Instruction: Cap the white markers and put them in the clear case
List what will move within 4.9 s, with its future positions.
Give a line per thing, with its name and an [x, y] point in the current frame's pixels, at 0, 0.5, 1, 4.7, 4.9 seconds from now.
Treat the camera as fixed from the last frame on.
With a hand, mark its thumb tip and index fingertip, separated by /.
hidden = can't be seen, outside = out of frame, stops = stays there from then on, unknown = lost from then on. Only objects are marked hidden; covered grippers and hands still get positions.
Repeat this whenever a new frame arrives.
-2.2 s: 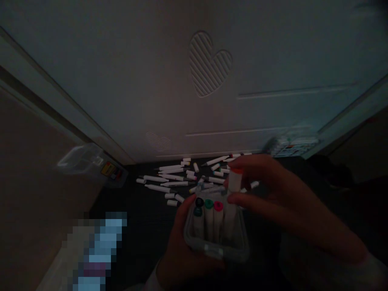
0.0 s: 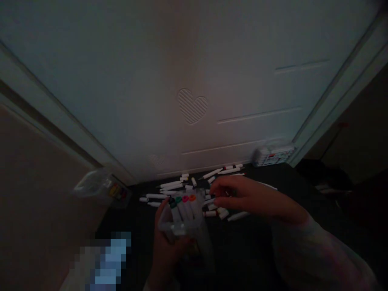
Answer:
clear plastic marker case: [185, 225] [123, 221] [128, 209] stops
white marker with orange cap: [195, 208] [127, 202] [131, 196] stops
left hand: [190, 231]/[167, 200] [136, 219]/[92, 215] [141, 208]/[103, 208] [183, 214]/[180, 203] [183, 215]/[180, 204]
right hand: [213, 204]/[212, 199] [216, 199]/[215, 196] [216, 193]/[213, 189] unknown

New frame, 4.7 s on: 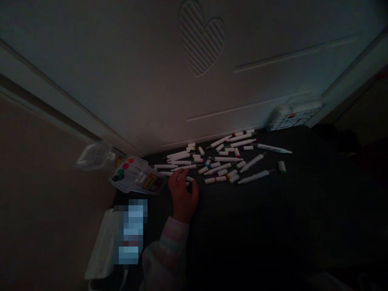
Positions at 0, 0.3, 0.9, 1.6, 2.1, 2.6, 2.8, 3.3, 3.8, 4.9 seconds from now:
white dual-tip marker: [227, 159] [227, 159] [227, 159] [227, 159] [224, 155] [238, 135] [246, 125] [239, 128] [236, 130] [232, 130]
left hand: [193, 180]/[189, 170] [194, 180]/[190, 171] [194, 180]/[192, 170] [195, 179]/[191, 170] [193, 178]/[192, 170] [201, 166]/[199, 160] [213, 156]/[212, 155] [206, 156]/[205, 158] [209, 159]/[209, 160] [214, 161]/[213, 160]

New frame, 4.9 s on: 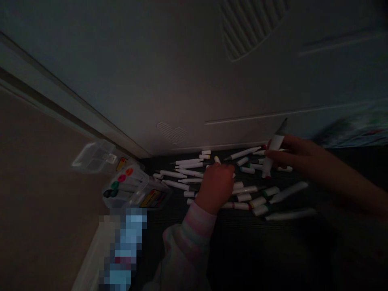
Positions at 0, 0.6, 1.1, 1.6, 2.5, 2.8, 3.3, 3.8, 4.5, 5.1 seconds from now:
white dual-tip marker: [273, 149] [279, 147] [286, 143] [291, 130] [270, 149] [273, 145] [275, 142] [280, 142] [300, 133] [319, 138]
white marker cap with blue end: [233, 175] [233, 176] [233, 176] [229, 167] [218, 170] [220, 171] [219, 169] [221, 168] [225, 169] [231, 174]
left hand: [233, 178]/[231, 177] [232, 181]/[230, 180] [233, 179]/[232, 178] [232, 177]/[233, 175] [216, 174]/[219, 170] [218, 175]/[222, 171] [221, 174]/[223, 170] [223, 172]/[224, 167] [231, 173]/[229, 166] [238, 177]/[231, 171]
right hand: [264, 152]/[265, 154] [268, 148]/[268, 150] [275, 140]/[271, 144] [285, 138]/[283, 142] [258, 149]/[258, 149] [262, 149]/[262, 147] [267, 148]/[267, 145] [273, 144]/[270, 143] [294, 127]/[294, 129] [331, 128]/[327, 126]

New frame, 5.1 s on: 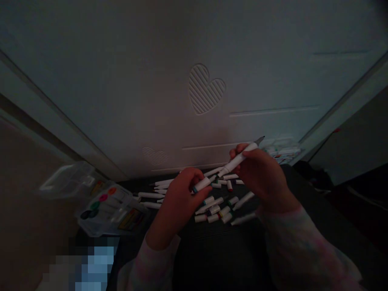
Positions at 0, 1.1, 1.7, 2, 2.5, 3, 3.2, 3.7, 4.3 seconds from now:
white dual-tip marker: [240, 158] [243, 159] [244, 156] [243, 158] [251, 161] [245, 164] [243, 165] [242, 185] [242, 191]
white marker cap with blue end: [202, 185] [198, 183] [197, 183] [203, 186] [207, 187] [207, 192] [208, 190] [212, 197] [219, 203]
left hand: [207, 188]/[202, 183] [203, 185]/[203, 182] [201, 187]/[202, 178] [209, 190]/[208, 180] [213, 194]/[207, 185] [215, 195]/[209, 187] [215, 194]/[210, 187] [221, 200]/[220, 191] [228, 206]/[226, 196]
right hand: [244, 154]/[242, 153] [244, 160]/[246, 153] [243, 155]/[247, 150] [241, 145]/[245, 149] [249, 149]/[256, 152] [243, 152]/[251, 157] [237, 154]/[246, 159] [255, 154]/[251, 164] [264, 150]/[269, 185]

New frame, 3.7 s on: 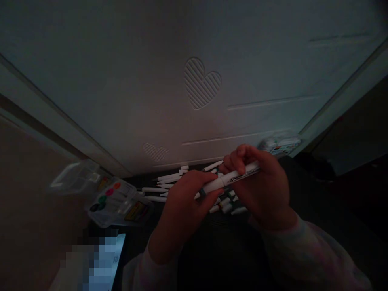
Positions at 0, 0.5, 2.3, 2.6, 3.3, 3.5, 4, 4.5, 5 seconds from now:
white dual-tip marker: [238, 175] [238, 181] [238, 190] [241, 194] [241, 186] [238, 177] [239, 175] [249, 190] [246, 192]
white marker cap with blue end: [210, 188] [216, 193] [214, 197] [216, 202] [217, 196] [217, 188] [217, 189] [231, 203] [231, 202]
left hand: [219, 190]/[217, 182] [225, 195]/[224, 186] [206, 202]/[204, 167] unknown
right hand: [250, 145]/[246, 155] [259, 140]/[263, 174] [250, 163]/[253, 191] [250, 164]/[254, 192] [250, 158]/[255, 184] [248, 149]/[254, 172] [257, 140]/[255, 151] [266, 147]/[277, 176] [258, 149]/[272, 175]

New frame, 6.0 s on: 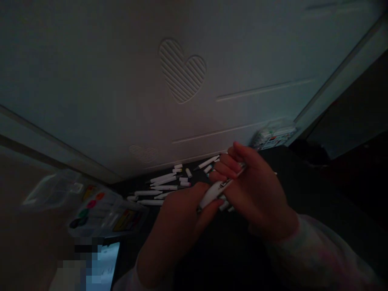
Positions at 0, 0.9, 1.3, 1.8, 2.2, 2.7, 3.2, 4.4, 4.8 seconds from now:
white dual-tip marker: [226, 183] [232, 182] [231, 178] [226, 180] [184, 156] [180, 158] [184, 160] [245, 141] [256, 139]
white marker cap with blue end: [207, 199] [217, 198] [214, 194] [209, 196] [177, 181] hidden hidden [244, 170] [255, 160]
left hand: [217, 201]/[214, 197] [225, 201]/[214, 204] [220, 199]/[210, 201] [218, 199]/[211, 191] [181, 183]/[182, 184] [176, 181]/[176, 181] [179, 183]/[180, 178] [202, 190]/[203, 188] [203, 185]/[203, 185]
right hand: [234, 141]/[246, 161] [239, 136]/[251, 158] [241, 134]/[254, 155] [238, 134]/[247, 156] [203, 161]/[197, 161] [208, 190]/[203, 188] [207, 188]/[203, 188] [241, 129]/[235, 138] [252, 120]/[250, 130]

